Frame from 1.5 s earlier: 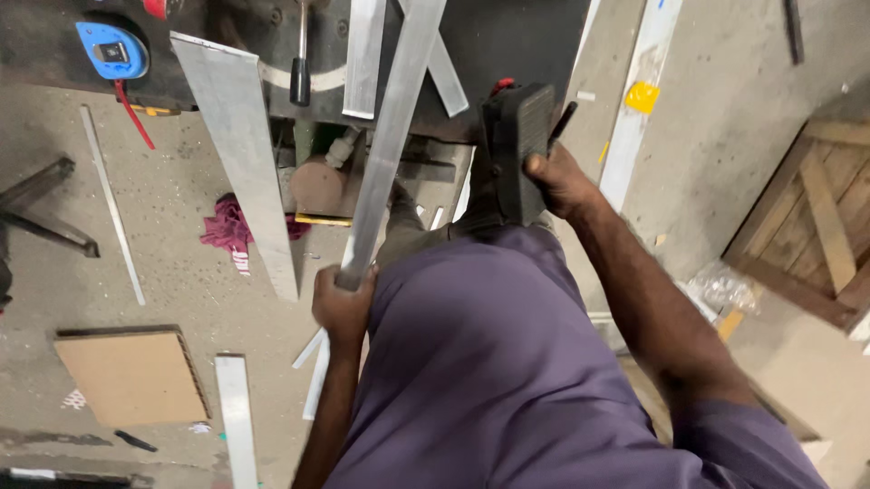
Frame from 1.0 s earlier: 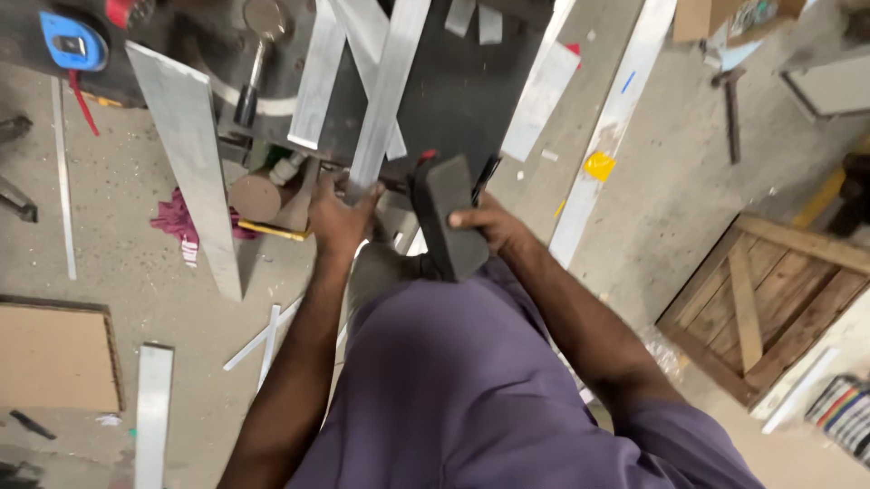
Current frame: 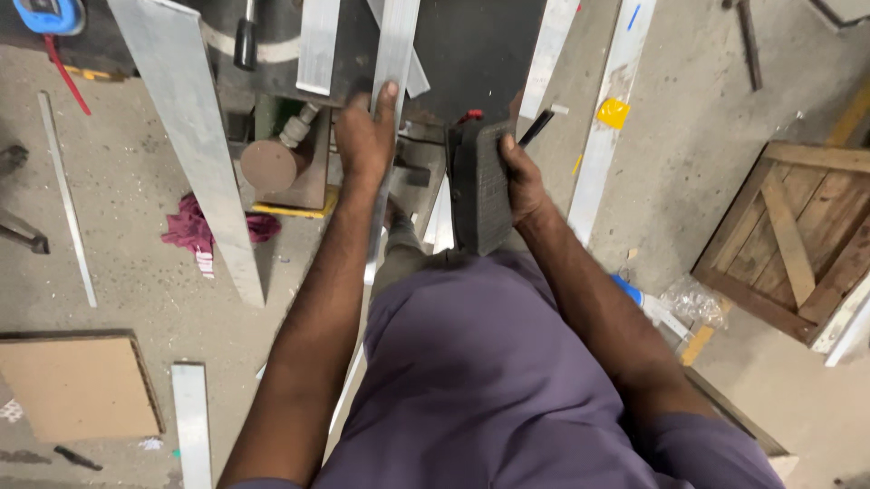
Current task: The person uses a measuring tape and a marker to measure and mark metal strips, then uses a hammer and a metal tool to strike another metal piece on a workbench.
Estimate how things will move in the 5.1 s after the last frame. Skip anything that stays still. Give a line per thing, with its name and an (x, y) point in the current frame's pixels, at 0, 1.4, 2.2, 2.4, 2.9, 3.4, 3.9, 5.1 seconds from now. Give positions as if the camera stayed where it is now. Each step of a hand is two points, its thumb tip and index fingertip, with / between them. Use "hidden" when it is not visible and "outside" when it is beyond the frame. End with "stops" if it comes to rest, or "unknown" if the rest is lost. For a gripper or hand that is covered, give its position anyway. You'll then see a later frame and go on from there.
black foot pedal switch: (481, 186) (471, 206) (468, 203) (466, 197) (485, 187) (518, 113) (518, 72) (502, 64)
black marker: (536, 129) (515, 146) (513, 146) (514, 139) (535, 129) (510, 56) (491, 37) hidden
aluminium flat bar: (393, 68) (390, 76) (392, 75) (389, 65) (389, 65) (387, 59) (395, 16) (387, 105)
left hand: (396, 84)/(380, 111) (383, 105)/(385, 116) (386, 100)/(373, 114) (381, 102)/(372, 114) (382, 106)/(372, 113) (381, 109)/(375, 127) (385, 113)/(369, 148) (451, 237)/(425, 255)
right hand: (509, 139)/(469, 141) (488, 158)/(449, 163) (483, 155)/(445, 163) (485, 150)/(448, 163) (505, 139)/(468, 149) (492, 85)/(486, 69) (491, 64)/(475, 49) outside

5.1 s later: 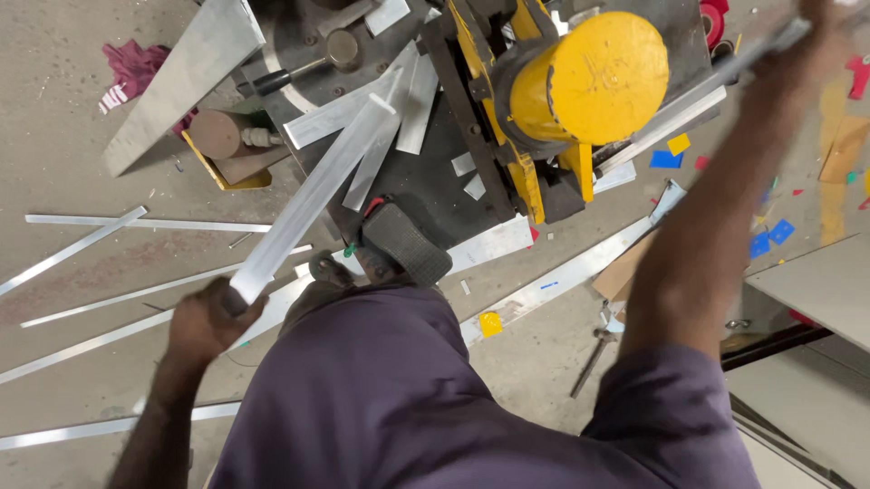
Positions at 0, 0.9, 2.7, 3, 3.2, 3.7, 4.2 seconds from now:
black marker: hidden hidden hidden (349, 374) (332, 324) (25, 216) outside
blue tape measure: outside outside outside (58, 114) (5, 206) outside outside
aluminium flat bar: (315, 194) (284, 167) (330, 155) (330, 155) (330, 155) hidden hidden
aluminium strip: (720, 76) (511, 472) (324, 385) (333, 396) (321, 349) (53, 255) outside
left hand: (263, 303)/(235, 295) (166, 179)/(173, 143) outside (206, 10)/outside (138, 229)/(150, 221) outside/(116, 486) outside
right hand: (818, 11)/(803, 14) (533, 485)/(503, 458) (314, 384)/(316, 412) (327, 386)/(327, 405) (314, 341)/(318, 358) (30, 245)/(61, 261) outside

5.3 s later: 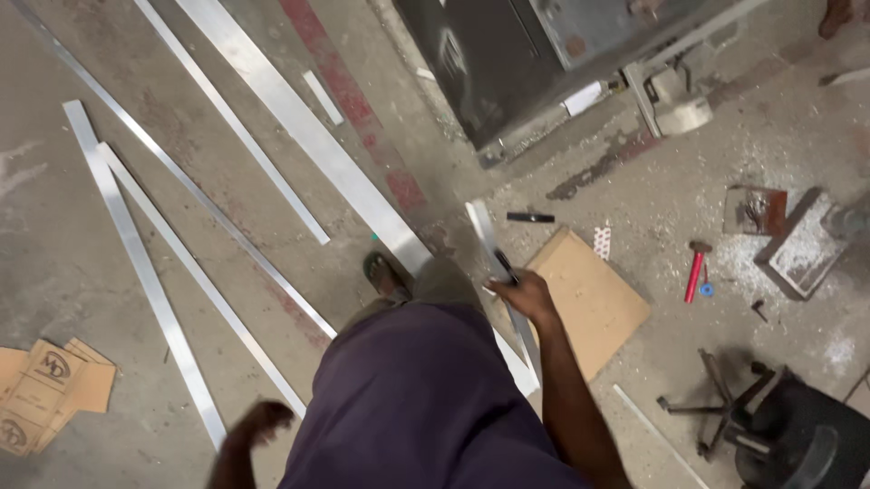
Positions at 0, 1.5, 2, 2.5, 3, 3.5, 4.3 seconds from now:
black marker: (504, 265) outside outside outside outside outside outside
aluminium strip: (506, 288) outside outside outside outside outside outside
left hand: (300, 409)/(301, 414) outside outside outside outside outside outside
right hand: (488, 285)/(504, 290) outside outside outside outside outside outside

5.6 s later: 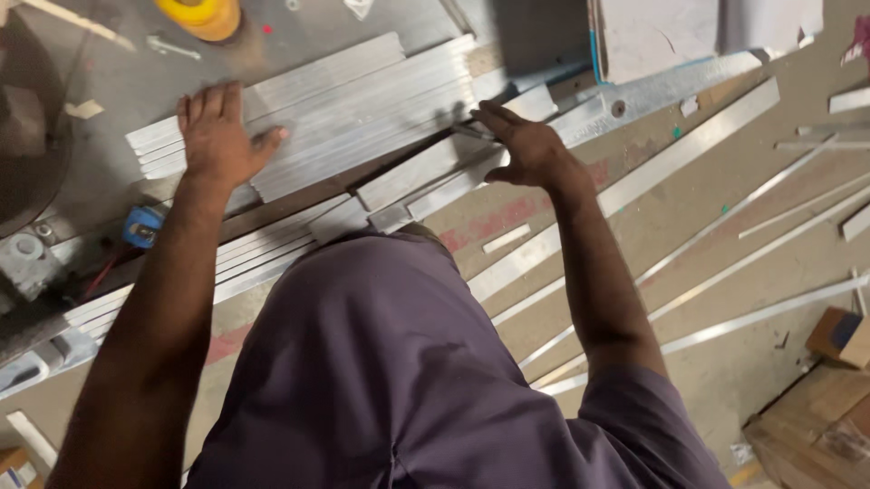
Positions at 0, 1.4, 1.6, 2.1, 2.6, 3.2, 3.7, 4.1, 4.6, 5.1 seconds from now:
black marker: (472, 132) (475, 187) (477, 176) (493, 172) (535, 121) (552, 84) (566, 55) (576, 33) stops
long wide aluminium strip: (421, 170) (421, 170) (421, 170) (421, 170) (421, 170) (421, 170) (418, 159) (397, 157) (242, 221) (239, 244)
short wide aluminium strip: (449, 152) (449, 152) (449, 152) (449, 152) (449, 152) (449, 152) (457, 140) (435, 137) (282, 196) (269, 234)
bundle of narrow aluminium strips: (462, 186) (461, 185) (454, 189) (459, 184) (478, 172) (486, 167) (486, 167) (486, 167) (469, 175) (463, 179)
left hand: (281, 133)/(229, 79) (393, 232)/(382, 211) (389, 232)/(381, 211) (407, 231)/(395, 207) (404, 233)/(393, 206) (428, 181)/(406, 151) (436, 176)/(415, 147) (419, 171)/(393, 133) (284, 223)/(254, 201) (261, 260)/(237, 230)
right hand: (492, 178)/(477, 111) (495, 179)/(484, 157) (500, 182)/(488, 153) (506, 178)/(497, 154) (556, 148)/(550, 129) (642, 64)/(638, 45) (601, 43)/(602, 32) (562, 157)/(568, 136) (487, 176)/(472, 161) (485, 178)/(471, 155)

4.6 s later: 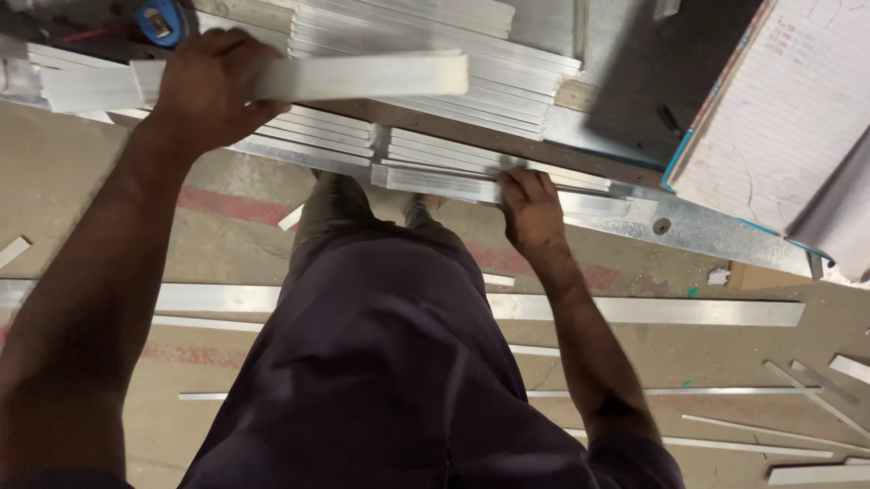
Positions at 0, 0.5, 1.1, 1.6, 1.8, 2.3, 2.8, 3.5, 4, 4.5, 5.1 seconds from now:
long wide aluminium strip: (256, 82) (241, 106) (257, 111) (225, 99) (220, 91) (211, 98) stops
short wide aluminium strip: (302, 77) (273, 110) (264, 113) (233, 104) (235, 96) (457, 146) (597, 215) (518, 149) (485, 150) (474, 165) (464, 172)
bundle of narrow aluminium strips: (489, 190) (481, 187) (453, 194) (453, 194) (453, 194) (453, 194) (510, 196) (454, 245) (415, 244) (408, 248) (351, 239)
left hand: (288, 107)/(273, 63) (248, 130)/(244, 86) (223, 129)/(219, 80) (188, 112)/(186, 72) (179, 110)/(179, 64) (380, 155)/(386, 107) (452, 199)/(459, 168) (375, 234)/(386, 211) (345, 234)/(364, 214) (339, 238)/(360, 215) (313, 244)/(328, 217)
right hand: (503, 201)/(500, 177) (502, 202)/(503, 172) (378, 144)/(370, 94) (350, 141)/(339, 95) (347, 133)/(332, 83) (507, 215)/(522, 186) (589, 293)/(616, 277) (565, 203)/(580, 161) (539, 197)/(550, 159) (533, 203)/(546, 165) (354, 149)/(335, 102)

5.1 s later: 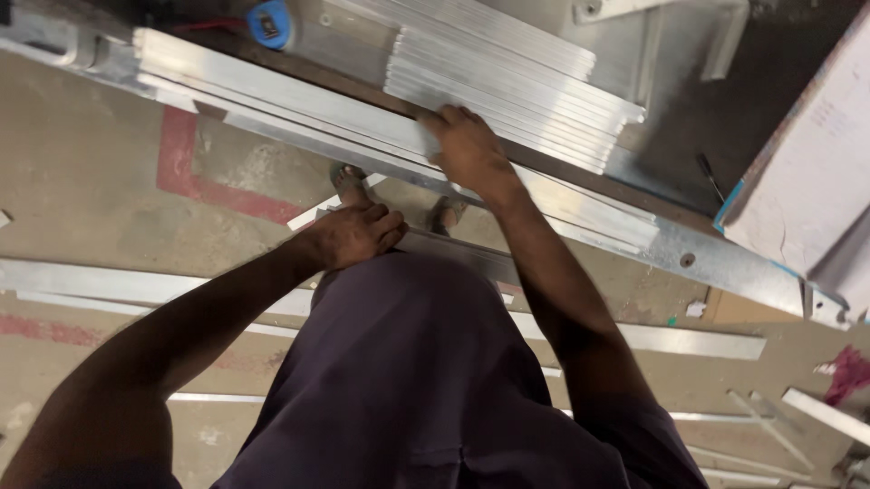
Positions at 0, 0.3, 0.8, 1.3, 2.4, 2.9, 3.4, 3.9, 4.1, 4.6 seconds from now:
row of long aluminium strips: (469, 30) (469, 30) (469, 30) (469, 30) (469, 30) (469, 30) (460, 30) outside stops
bundle of narrow aluminium strips: (435, 249) (417, 239) (394, 193) (352, 88) (486, 87) (555, 82) (579, 73) (563, 83) (547, 77) (529, 68)
narrow aluminium strip: hidden hidden hidden hidden (295, 103) (319, 100) stops
left hand: (384, 249)/(400, 225) (366, 239)/(382, 218) (350, 194)/(363, 175) (299, 111)/(288, 90) (260, 89)/(252, 116) (393, 65)/(377, 39) (370, 30)/outside outside (408, 15)/outside (412, 35)/(419, 26)
right hand: (434, 163)/(424, 119) (428, 168)/(424, 124) (469, 245)/(462, 188) (419, 179)/(415, 155) (505, 186)/(510, 155) (571, 166)/(585, 155) (604, 152)/(614, 144) (591, 121)/(598, 104) (568, 101)/(571, 83) (630, 106)/(627, 85)

